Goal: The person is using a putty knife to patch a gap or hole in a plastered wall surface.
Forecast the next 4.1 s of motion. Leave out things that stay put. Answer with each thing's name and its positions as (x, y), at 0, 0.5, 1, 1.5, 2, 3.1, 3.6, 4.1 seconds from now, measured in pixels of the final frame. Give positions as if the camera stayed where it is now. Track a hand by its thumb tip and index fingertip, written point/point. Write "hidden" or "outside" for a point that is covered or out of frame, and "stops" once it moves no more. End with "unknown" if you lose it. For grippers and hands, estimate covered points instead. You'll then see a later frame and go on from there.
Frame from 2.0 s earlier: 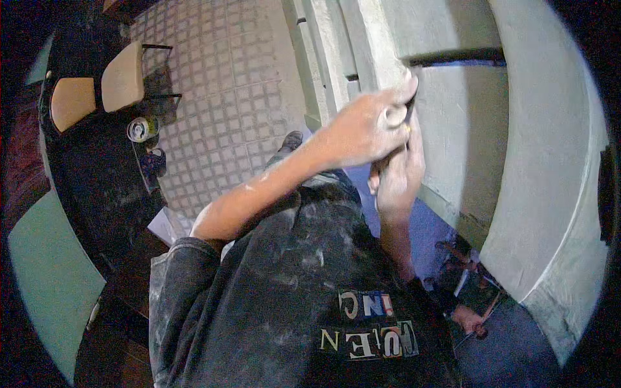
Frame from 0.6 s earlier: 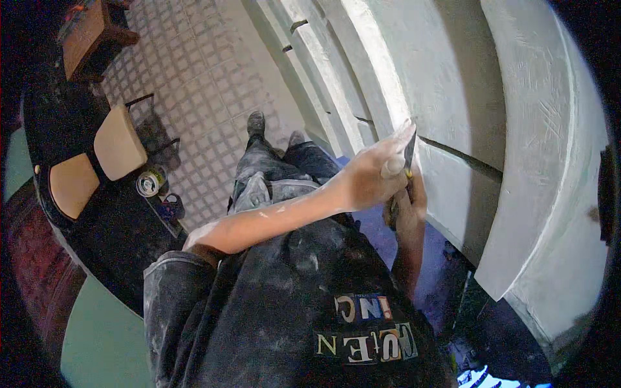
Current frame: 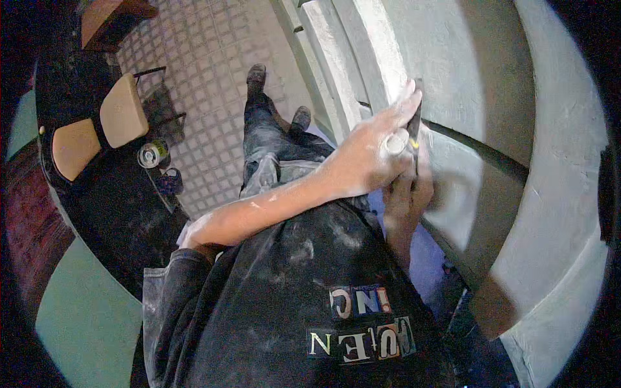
rolled piece of sandpaper: (395, 143) (381, 135) (373, 128) (385, 125) (400, 139) (395, 144) (392, 150) (397, 137)
left hand: (402, 157)/(416, 96) (390, 145)/(416, 96) (393, 153)/(414, 101) (398, 139)/(415, 92) (406, 150)/(438, 100) (406, 155)/(437, 108) (410, 156)/(440, 106) (407, 141)/(444, 96)
right hand: (401, 160)/(400, 153) (394, 151)/(407, 139) (401, 166)/(408, 150) (400, 146)/(404, 130) (408, 160)/(416, 142) (406, 157)/(425, 140) (391, 155)/(415, 146) (413, 144)/(421, 130)

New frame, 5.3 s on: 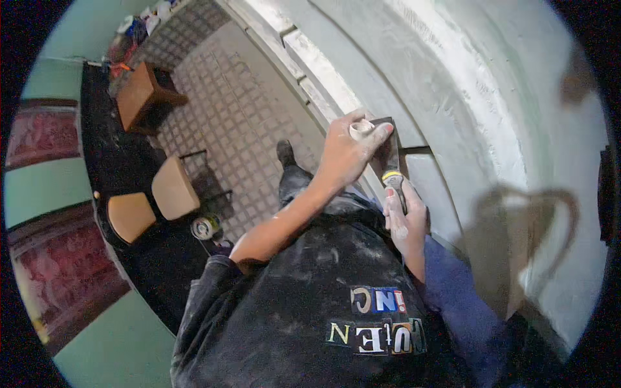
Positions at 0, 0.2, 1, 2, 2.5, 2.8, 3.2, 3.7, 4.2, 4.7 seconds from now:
putty knife with black and yellow handle: (391, 170) (387, 173) (368, 162) (366, 134) (369, 102) (387, 112) (385, 106) (370, 87) (395, 101) (378, 91)
rolled piece of sandpaper: (360, 128) (361, 128) (271, 50) (277, 11) (283, 15) (285, 17) (285, 10) (271, 15) stops
left hand: (386, 129)/(376, 137) (389, 134)/(379, 139) (293, 51)/(307, 58) (283, 23)/(296, 32) (284, 32)/(298, 39) (286, 34)/(301, 39) (285, 26)/(298, 32) (278, 34)/(291, 36) (282, 34)/(292, 36) (277, 33)/(286, 36)
right hand: (387, 190)/(386, 187) (379, 184)/(397, 158) (351, 149)/(381, 148) (366, 125)/(395, 146) (374, 96)/(399, 117) (385, 107)/(408, 123) (375, 97)/(405, 119) (359, 82)/(394, 102) (374, 87)/(405, 107) (371, 92)/(403, 117)

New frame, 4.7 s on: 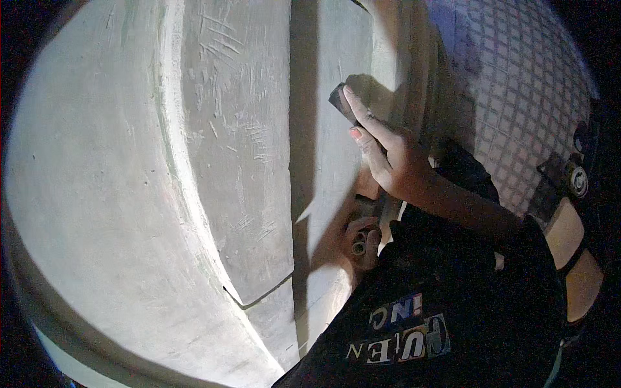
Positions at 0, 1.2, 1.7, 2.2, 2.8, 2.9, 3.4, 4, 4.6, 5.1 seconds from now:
putty knife with black and yellow handle: (352, 117) (349, 90) (342, 86) (349, 113) (349, 100) (354, 129) (348, 98) (357, 99) (338, 154) (340, 102)
right hand: (359, 121)/(347, 83) (354, 103)/(344, 65) (346, 103)/(339, 67) (348, 124)/(343, 84) (351, 117)/(344, 83) (355, 131)/(347, 90) (353, 119)/(346, 78) (354, 126)/(348, 88) (347, 163)/(338, 121) (344, 130)/(340, 91)

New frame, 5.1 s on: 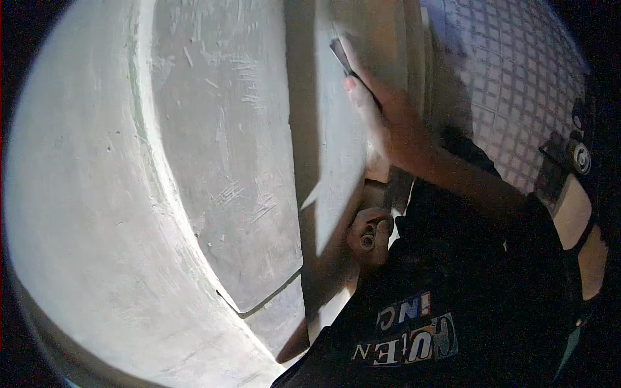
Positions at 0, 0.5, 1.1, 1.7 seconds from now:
putty knife with black and yellow handle: (347, 70) (367, 101) (359, 87) (394, 63)
right hand: (355, 98)/(346, 59) (365, 83)/(357, 50) (365, 103)/(355, 75) (396, 62)/(382, 44)

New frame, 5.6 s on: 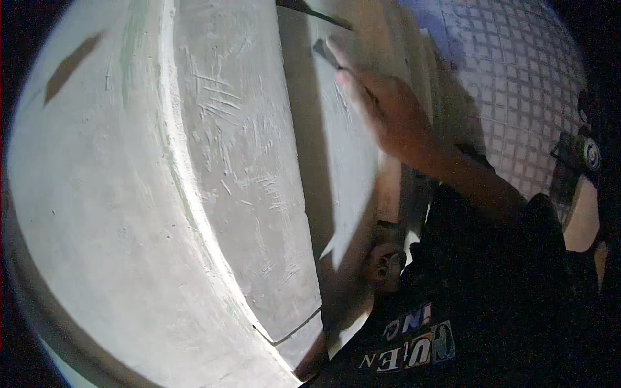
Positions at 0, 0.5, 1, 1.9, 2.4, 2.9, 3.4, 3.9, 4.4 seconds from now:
putty knife with black and yellow handle: (337, 64) (350, 43) (342, 76) (348, 135) (352, 181) (377, 168) (391, 112) (377, 115) (379, 134)
right hand: (342, 78)/(333, 63) (349, 73)/(342, 57) (346, 95)/(338, 88) (344, 144)/(330, 99) (370, 176)/(354, 151) (381, 183)/(372, 174) (385, 132)/(375, 109) (373, 128)/(374, 123) (369, 140)/(372, 128)

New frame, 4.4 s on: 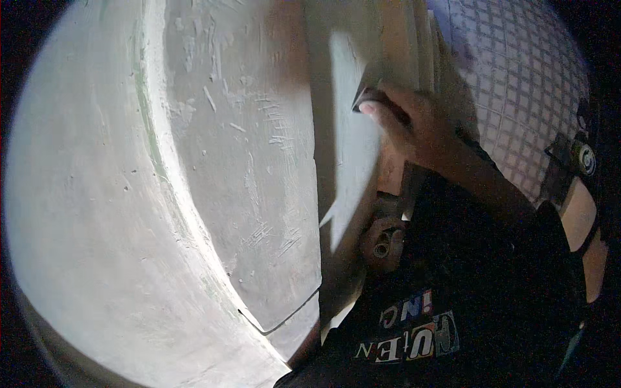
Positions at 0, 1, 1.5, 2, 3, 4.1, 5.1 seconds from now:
putty knife with black and yellow handle: (378, 97) (387, 182) (373, 237) (362, 230) (369, 272) (385, 262) (378, 271)
rolled piece of sandpaper: (381, 245) (380, 234) hidden hidden (368, 69) hidden hidden
left hand: (396, 229)/(398, 226) (396, 229)/(395, 221) (416, 239)/(415, 224) (367, 218)/(388, 207) (375, 265)/(373, 262) (383, 254)/(386, 257) (377, 260)/(383, 263)
right hand: (368, 102)/(370, 92) (376, 193)/(375, 190) (371, 260)/(360, 251) (421, 274)/(389, 257) (360, 79)/(368, 9) (359, 92)/(361, 30) (382, 145)/(368, 96)

